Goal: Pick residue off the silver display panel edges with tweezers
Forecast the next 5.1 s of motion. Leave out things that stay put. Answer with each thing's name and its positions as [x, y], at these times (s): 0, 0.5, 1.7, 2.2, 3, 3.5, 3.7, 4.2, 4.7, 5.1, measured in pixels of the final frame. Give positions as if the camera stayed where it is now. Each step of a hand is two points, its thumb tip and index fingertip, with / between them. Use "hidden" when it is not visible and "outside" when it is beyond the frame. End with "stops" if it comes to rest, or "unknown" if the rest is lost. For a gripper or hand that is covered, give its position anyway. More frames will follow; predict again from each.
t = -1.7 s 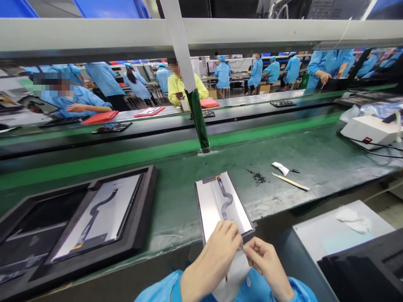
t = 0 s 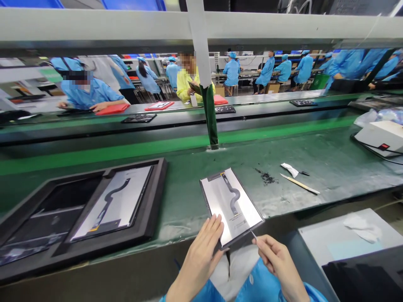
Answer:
metal tweezers: [256, 237] [263, 232] [273, 221] [278, 217] [287, 208] [263, 227] [249, 214] [246, 241] [247, 239] [250, 241]
left hand: [219, 242]/[225, 223] [222, 242]/[226, 221] [221, 241]/[226, 221] [221, 242]/[226, 222] [220, 242]/[226, 222] [234, 242]/[232, 226] [236, 227]/[239, 234] [237, 224]/[241, 231] [240, 224]/[244, 230] [242, 232]/[247, 238]
right hand: [257, 237]/[251, 246] [265, 230]/[258, 239] [273, 222]/[270, 228] [278, 216]/[277, 224] [287, 209]/[285, 214] [263, 228]/[261, 239] [250, 216]/[250, 228] [244, 243]/[248, 249] [249, 240]/[247, 251] [250, 240]/[249, 254]

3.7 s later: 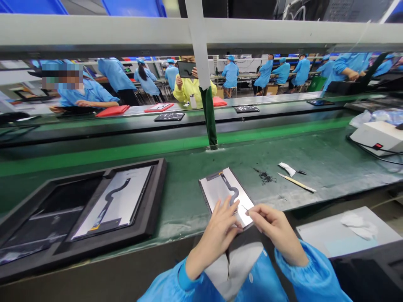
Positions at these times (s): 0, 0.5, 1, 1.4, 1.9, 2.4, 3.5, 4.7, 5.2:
metal tweezers: [247, 211] [245, 238] [246, 237] [248, 239] [246, 240] [252, 236] [274, 212] [288, 195] [278, 204]
left hand: [235, 225]/[238, 232] [236, 223]/[239, 229] [239, 222]/[242, 228] [241, 230]/[246, 235] [223, 241]/[227, 216] [209, 240]/[227, 216] [212, 240]/[229, 214] [219, 239]/[231, 215] [242, 241]/[235, 217]
right hand: [248, 212]/[249, 225] [243, 241]/[247, 247] [247, 237]/[246, 248] [248, 237]/[248, 251] [250, 237]/[244, 252] [255, 233]/[251, 250] [275, 209]/[271, 222] [290, 192]/[286, 202] [280, 202]/[277, 217]

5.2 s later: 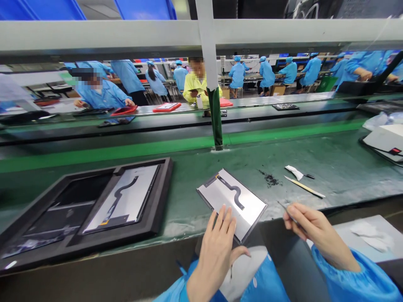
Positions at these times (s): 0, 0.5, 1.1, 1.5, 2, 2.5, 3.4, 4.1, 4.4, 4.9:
metal tweezers: [285, 208] [254, 238] [254, 244] [255, 241] [257, 240] [264, 232] [276, 218] [287, 205] [291, 201] [294, 197]
left hand: [246, 244]/[240, 219] [241, 229]/[244, 235] [241, 232]/[246, 238] [241, 232]/[246, 239] [233, 237]/[241, 211] [234, 229]/[244, 211] [235, 226]/[244, 210] [240, 221]/[243, 206] [245, 220]/[243, 203] [248, 220]/[245, 202]
right hand: [287, 207]/[283, 221] [255, 238]/[256, 247] [255, 241]/[254, 253] [256, 239]/[255, 248] [258, 238]/[255, 249] [266, 230]/[264, 241] [277, 216]/[274, 227] [290, 206]/[284, 215] [294, 200]/[288, 209] [296, 196]/[291, 205]

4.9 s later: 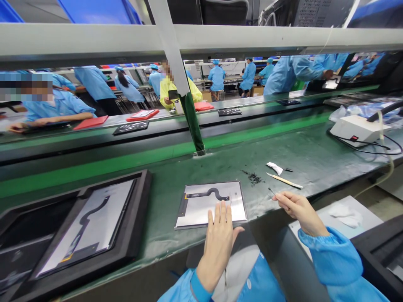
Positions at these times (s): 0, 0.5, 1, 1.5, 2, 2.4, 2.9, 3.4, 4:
metal tweezers: [274, 194] [276, 193] [282, 191] [284, 193] [283, 192] [257, 198] [250, 227] stops
left hand: [236, 223]/[231, 205] [236, 223]/[230, 206] [240, 223]/[230, 203] [238, 223]/[230, 202] [239, 224]/[229, 204] [245, 207]/[247, 212] [239, 210]/[242, 216] [242, 214]/[246, 219] [222, 227]/[225, 210]
right hand: [275, 192]/[273, 201] [277, 192]/[275, 200] [284, 190]/[280, 198] [284, 194]/[288, 204] [283, 195]/[286, 204] [257, 198]/[256, 203] [251, 226]/[253, 238] [249, 230]/[252, 240] [252, 226]/[250, 236]

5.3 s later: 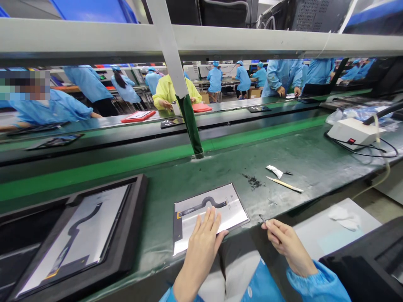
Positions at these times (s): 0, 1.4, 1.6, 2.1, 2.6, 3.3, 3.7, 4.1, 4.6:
metal tweezers: [264, 221] [279, 201] [281, 199] [286, 194] [291, 187] [300, 181] [286, 185] [264, 197] [266, 194]
left hand: [222, 230]/[222, 213] [229, 235]/[221, 214] [228, 233]/[222, 213] [230, 234]/[220, 214] [230, 233]/[222, 213] [229, 232]/[222, 212] [229, 228]/[223, 212] [249, 189]/[251, 193] [256, 186]/[255, 189]
right hand: [265, 219]/[262, 228] [282, 201]/[278, 209] [284, 199]/[279, 206] [287, 194]/[284, 201] [292, 187]/[295, 196] [300, 180]/[301, 188] [287, 185]/[287, 186] [264, 197]/[267, 203] [267, 195]/[267, 198]

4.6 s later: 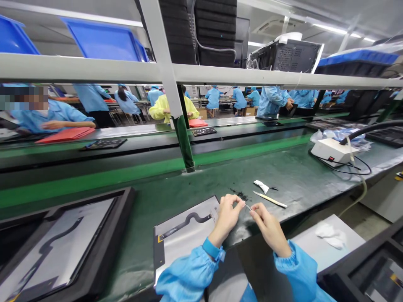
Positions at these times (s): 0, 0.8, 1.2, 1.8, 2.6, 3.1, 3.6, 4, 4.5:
silver display panel with flex cable: [189, 235] [189, 235] [189, 235] [191, 235] [194, 240] stops
metal tweezers: [251, 209] [271, 224] [255, 239] [230, 263] [232, 264] [233, 264] [230, 267] stops
left hand: [242, 201]/[242, 204] [241, 188]/[239, 180] [222, 202]/[222, 195] [192, 261]/[206, 242] [189, 274]/[207, 254] stops
right hand: [251, 210]/[252, 213] [273, 226]/[273, 232] [256, 242]/[255, 249] [231, 271]/[232, 275] [235, 269]/[233, 273] [236, 269]/[233, 279] [234, 272]/[232, 280] [231, 272]/[230, 280] [229, 268]/[234, 286]

